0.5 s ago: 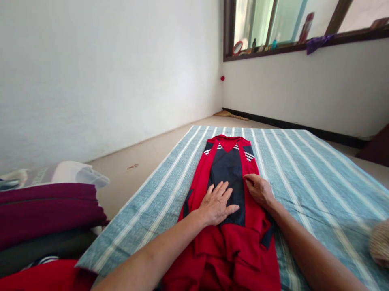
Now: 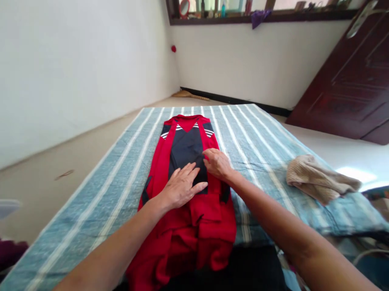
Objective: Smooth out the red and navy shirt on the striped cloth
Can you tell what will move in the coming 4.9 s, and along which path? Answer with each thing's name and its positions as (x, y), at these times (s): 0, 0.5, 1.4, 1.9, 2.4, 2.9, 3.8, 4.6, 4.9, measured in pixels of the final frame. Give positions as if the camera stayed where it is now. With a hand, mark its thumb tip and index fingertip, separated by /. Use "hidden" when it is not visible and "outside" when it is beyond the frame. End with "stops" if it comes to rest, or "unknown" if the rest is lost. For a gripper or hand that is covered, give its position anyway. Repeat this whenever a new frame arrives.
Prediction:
left hand: (204, 184)/(199, 171) (202, 194)/(199, 176) (202, 204)/(195, 181) (201, 203)/(198, 181) (203, 207)/(198, 183) (202, 211)/(198, 185) (201, 214)/(197, 184) (201, 215)/(197, 186) (173, 203)/(174, 186)
right hand: (204, 160)/(202, 158) (196, 179)/(198, 180) (196, 184)/(196, 178) (198, 182)/(195, 179) (196, 184)/(190, 180) (197, 188)/(190, 185) (196, 190)/(189, 187) (195, 189)/(189, 188) (206, 191)/(201, 185)

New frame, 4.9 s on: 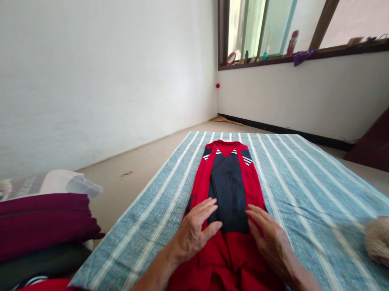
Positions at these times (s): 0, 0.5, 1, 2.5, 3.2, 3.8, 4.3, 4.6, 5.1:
left hand: (220, 225)/(219, 207) (184, 232)/(187, 221) (186, 234)/(188, 223) (216, 251)/(222, 249) (230, 217)/(233, 222) (231, 218)/(230, 226) (230, 217)/(230, 224) (228, 210)/(227, 217) (230, 215)/(229, 220)
right hand: (250, 222)/(244, 213) (271, 227)/(266, 220) (270, 227)/(266, 220) (254, 246)/(245, 238) (210, 284)/(213, 286) (210, 289)/(214, 288) (210, 283)/(214, 284) stops

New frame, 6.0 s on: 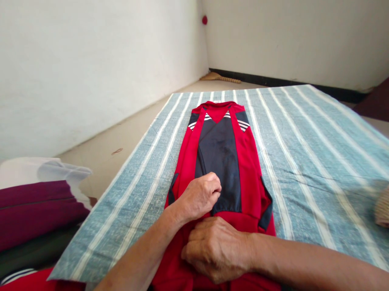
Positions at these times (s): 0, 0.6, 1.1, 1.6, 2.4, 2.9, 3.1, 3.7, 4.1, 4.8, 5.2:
left hand: (217, 193)/(218, 198) (215, 190)/(218, 198) (214, 192)/(217, 198) (216, 195)/(217, 202) (215, 190)/(213, 198) (215, 195)/(214, 203) (215, 196)/(217, 203) (211, 190)/(212, 197) (214, 196)/(217, 204) (202, 185)/(202, 192) (213, 192)/(214, 196)

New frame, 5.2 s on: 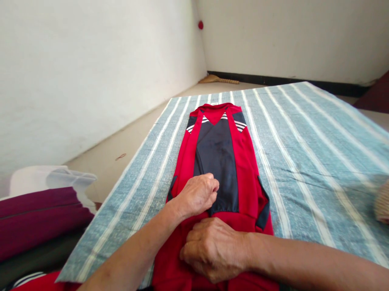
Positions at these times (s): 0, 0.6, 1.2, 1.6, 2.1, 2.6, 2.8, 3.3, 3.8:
left hand: (212, 193)/(212, 198) (210, 192)/(212, 196) (212, 196)/(213, 201) (212, 195)/(212, 198) (208, 190)/(208, 197) (213, 197)/(216, 201) (211, 194)/(211, 196) (168, 177)/(168, 184) (213, 195)/(211, 201)

